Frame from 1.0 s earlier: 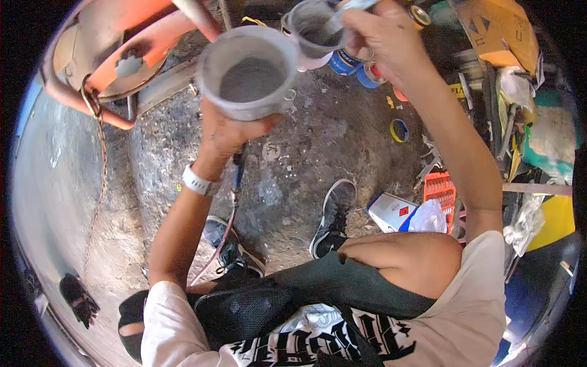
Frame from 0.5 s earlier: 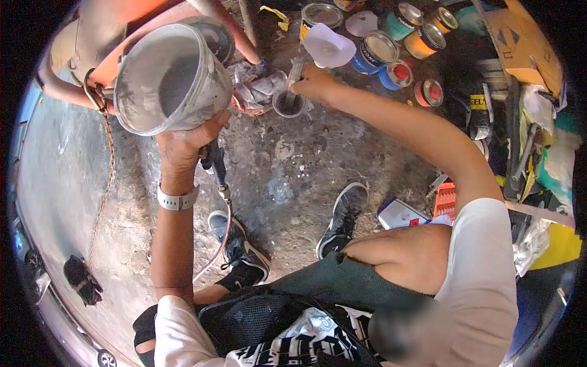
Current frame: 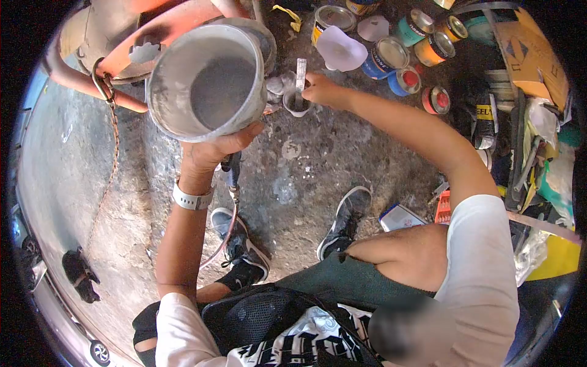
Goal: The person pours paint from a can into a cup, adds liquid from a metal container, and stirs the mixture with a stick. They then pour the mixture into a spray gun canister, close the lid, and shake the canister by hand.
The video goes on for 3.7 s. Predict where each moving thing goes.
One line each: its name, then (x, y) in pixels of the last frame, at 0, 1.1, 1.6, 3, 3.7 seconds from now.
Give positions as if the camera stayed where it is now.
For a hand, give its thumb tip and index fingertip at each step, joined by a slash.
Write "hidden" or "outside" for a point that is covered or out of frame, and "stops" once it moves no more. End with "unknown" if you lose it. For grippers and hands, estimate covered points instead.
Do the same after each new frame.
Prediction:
spray gun with translucent canister: (207, 84) (188, 89) (277, 112) hidden hidden
small plastic mixing cup: (297, 102) (281, 103) (281, 103) (281, 103) hidden
flat stirring stick: (301, 78) (277, 71) (277, 71) (277, 71) hidden
round gray canister lid: (257, 43) (234, 40) hidden hidden hidden
left hand: (256, 129)/(253, 97) (235, 125)/(238, 99) (285, 165)/(267, 98) unknown
right hand: (302, 97)/(294, 88) (290, 74)/(288, 75) (271, 43)/(250, 71) unknown

